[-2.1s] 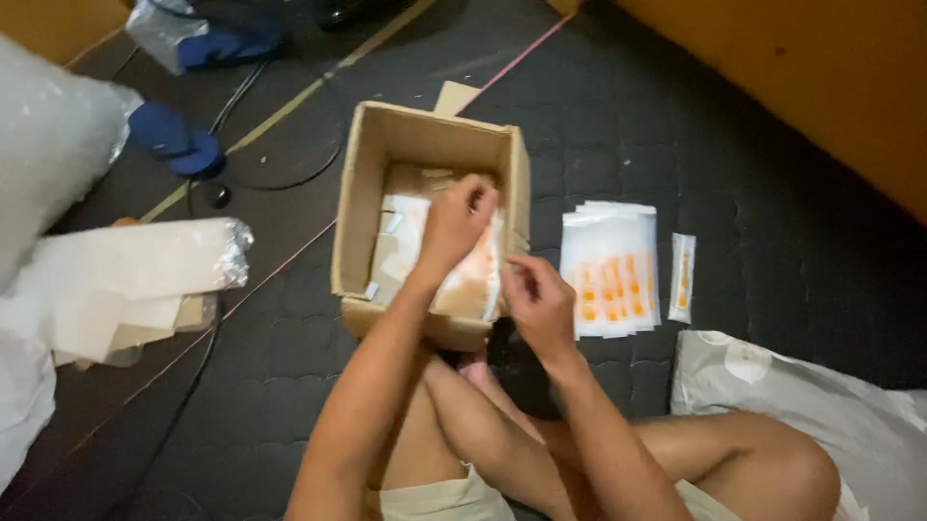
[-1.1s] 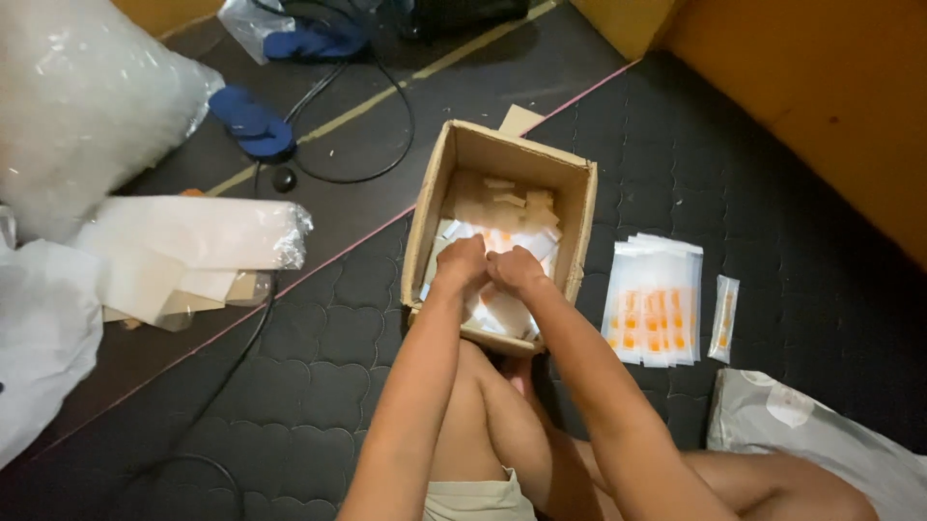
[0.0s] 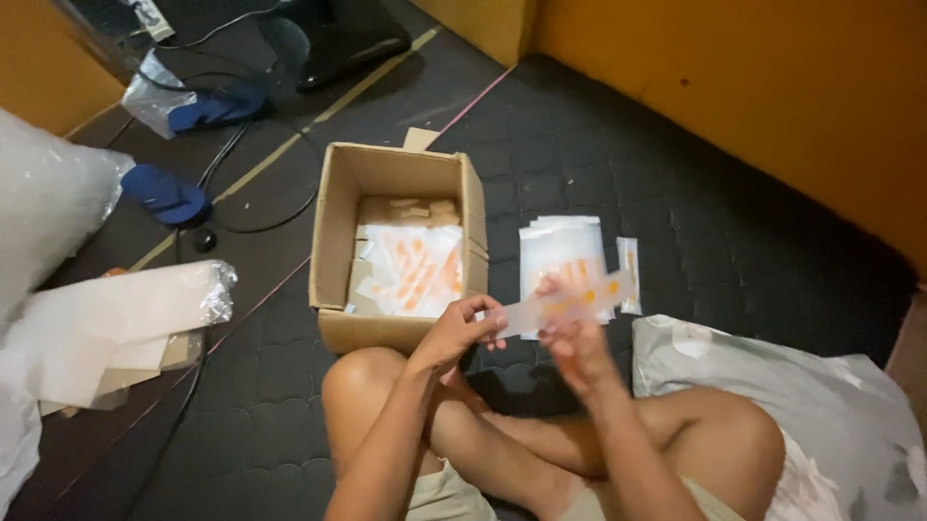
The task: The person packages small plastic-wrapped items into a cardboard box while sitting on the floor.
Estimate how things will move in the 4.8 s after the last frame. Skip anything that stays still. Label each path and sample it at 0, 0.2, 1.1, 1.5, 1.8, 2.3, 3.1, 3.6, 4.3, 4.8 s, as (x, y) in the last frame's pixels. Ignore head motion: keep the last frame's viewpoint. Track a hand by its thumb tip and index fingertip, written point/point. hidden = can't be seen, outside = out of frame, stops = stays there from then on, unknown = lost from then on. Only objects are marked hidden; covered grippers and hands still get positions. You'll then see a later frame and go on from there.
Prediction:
clear plastic sleeve with orange print: (559, 304) (545, 350) (543, 331) (543, 329) (543, 330) (544, 329) (550, 340) (542, 346) stops
left hand: (505, 322)/(505, 317) (514, 347)/(514, 343) (474, 316)/(471, 317) (475, 314)/(471, 314) (475, 315)/(472, 313) (478, 316)/(474, 316) (552, 282)/(550, 284) (539, 270)/(538, 277) stops
right hand: (549, 311)/(550, 281) (520, 346)/(521, 342) (607, 342)/(602, 341) (607, 340)/(601, 338) (607, 341)/(601, 337) (608, 337)/(602, 334) (552, 315)/(549, 314) (549, 395)/(542, 389) stops

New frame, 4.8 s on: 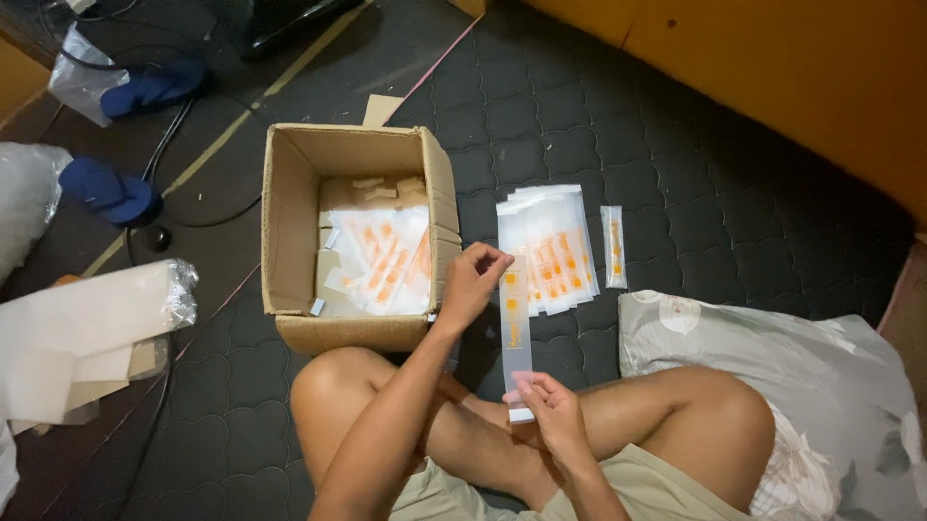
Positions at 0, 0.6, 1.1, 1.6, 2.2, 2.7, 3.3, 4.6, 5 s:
clear plastic sleeve with orange print: (516, 336) (528, 331) (540, 355) (512, 331) (518, 329) (517, 329) (517, 329) (501, 314) (503, 318)
left hand: (509, 258)/(508, 263) (475, 270)/(479, 274) (476, 352)/(477, 353) (429, 332)/(428, 335) (437, 331)/(436, 332) (436, 332)/(435, 333) (437, 332)/(436, 333) (490, 261)/(489, 266) (494, 265)/(492, 273)
right hand: (521, 384)/(513, 378) (567, 367)/(570, 372) (485, 347)/(491, 351) (555, 330)/(557, 329) (561, 328)/(561, 328) (561, 328)/(559, 328) (560, 329)/(560, 329) (505, 370)/(506, 360) (510, 388)/(507, 381)

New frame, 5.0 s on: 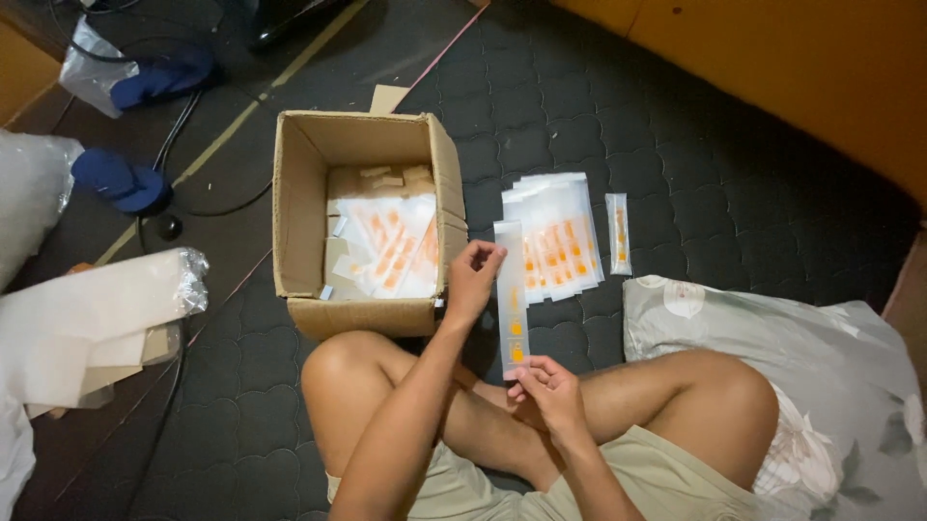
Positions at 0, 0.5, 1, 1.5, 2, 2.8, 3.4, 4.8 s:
clear plastic sleeve with orange print: (511, 301) (513, 301) (511, 300) (511, 300) (534, 315) (509, 318) (511, 321) (538, 308)
left hand: (502, 249)/(500, 257) (504, 250)/(505, 255) (504, 249)/(505, 255) (502, 248)/(502, 255) (522, 306)/(518, 279) (503, 251)/(501, 264) (507, 255)/(506, 267) (481, 261)/(481, 271)
right hand: (518, 370)/(515, 364) (518, 372)/(515, 364) (516, 368)/(510, 363) (516, 372)/(510, 367) (545, 312)/(545, 309) (521, 369)/(509, 367) (521, 383)/(510, 378) (580, 351)/(611, 351)

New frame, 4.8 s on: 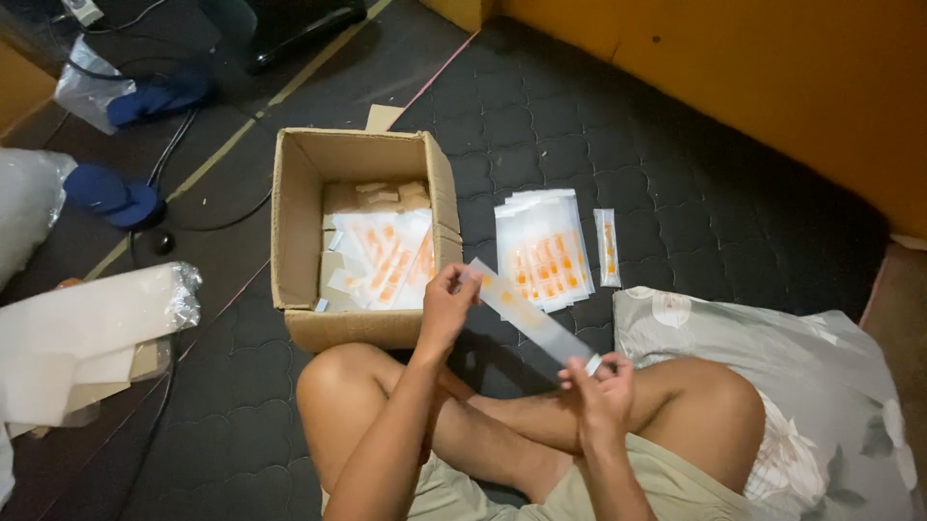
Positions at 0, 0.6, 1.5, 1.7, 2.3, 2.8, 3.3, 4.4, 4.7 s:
clear plastic sleeve with orange print: (533, 318) (533, 333) (528, 323) (528, 323) (528, 324) (539, 348) (522, 343) (509, 323) (508, 324)
left hand: (478, 273)/(477, 283) (465, 334)/(464, 337) (459, 326)/(458, 330) (458, 326)/(458, 329) (458, 326)/(458, 329) (512, 382)/(524, 354) (517, 286)/(514, 289) (506, 268)/(504, 277) (506, 270)/(501, 281)
right hand: (574, 360)/(604, 360) (509, 331)/(513, 330) (562, 323)/(562, 324) (562, 323)/(563, 326) (562, 323)/(563, 326) (565, 296)/(566, 295) (516, 332)/(512, 324) (513, 389)/(500, 397) (513, 392)/(500, 394)

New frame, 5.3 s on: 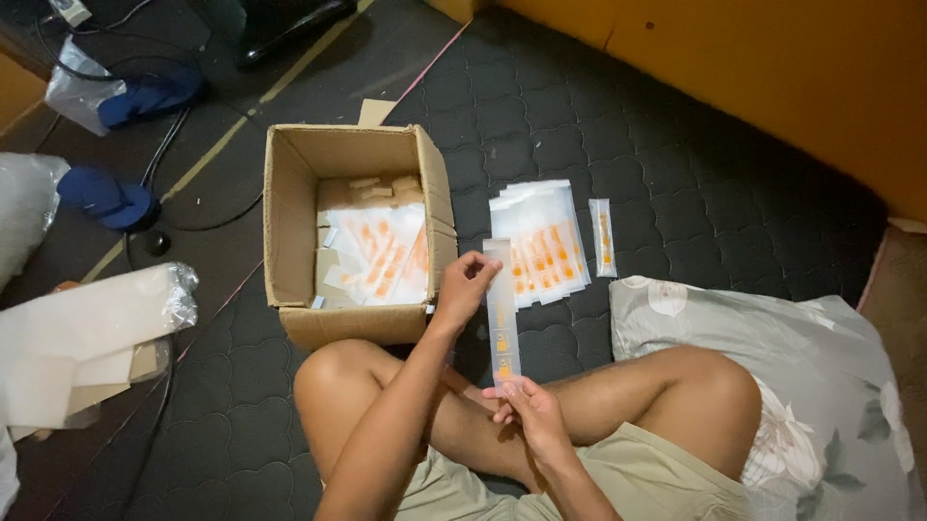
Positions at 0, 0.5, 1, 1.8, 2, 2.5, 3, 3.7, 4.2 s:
clear plastic sleeve with orange print: (503, 317) (508, 305) (522, 337) (488, 311) (488, 311) (490, 310) (500, 316) (523, 336) (514, 321)
left hand: (498, 262)/(494, 272) (479, 256)/(471, 272) (473, 336)/(473, 342) (435, 311)/(434, 320) (437, 309)/(435, 316) (438, 308)/(437, 316) (454, 326)/(450, 330) (515, 292)/(511, 302) (496, 243)/(495, 252)
right hand: (507, 385)/(496, 388) (543, 361)/(539, 366) (486, 333)/(491, 336) (560, 311)/(550, 304) (562, 312)/(551, 305) (564, 314)/(553, 304) (573, 303)/(565, 296) (524, 307)/(526, 326) (527, 369)/(516, 361)

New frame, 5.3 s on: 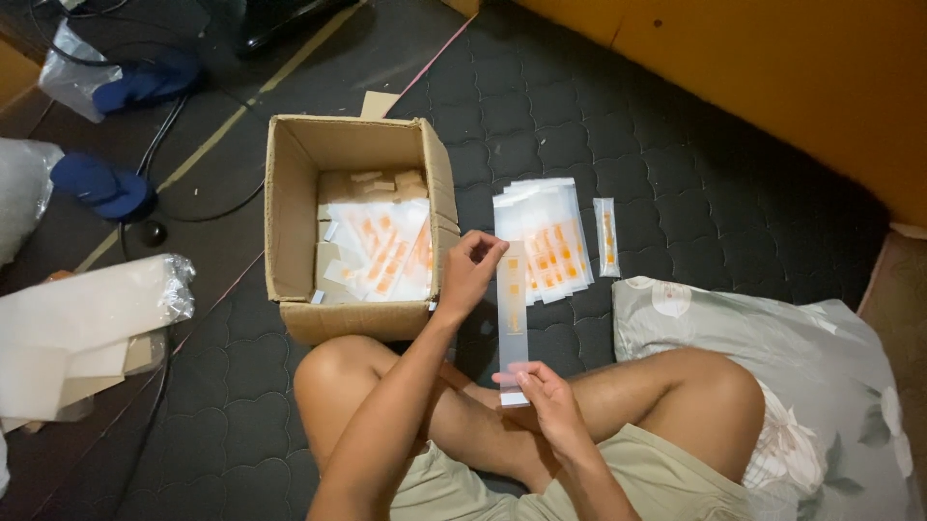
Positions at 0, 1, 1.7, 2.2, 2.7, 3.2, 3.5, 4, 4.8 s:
clear plastic sleeve with orange print: (513, 323) (537, 332) (509, 311) (510, 315) (513, 315) (516, 309) (526, 283) (522, 259) (488, 259)
left hand: (504, 244)/(504, 250) (521, 309)/(517, 310) (504, 260)/(503, 263) (502, 259)/(502, 266) (507, 261)/(507, 267) (510, 256)/(511, 264) (517, 229)/(515, 233) (524, 222)/(519, 223) (394, 187)/(391, 189)
right hand: (522, 372)/(509, 372) (553, 335)/(537, 326) (525, 338)/(504, 336) (528, 383)/(509, 384) (519, 390)/(512, 381) (520, 383)/(513, 375) (529, 341)/(524, 329) (526, 312)/(533, 304) (410, 267)/(405, 258)

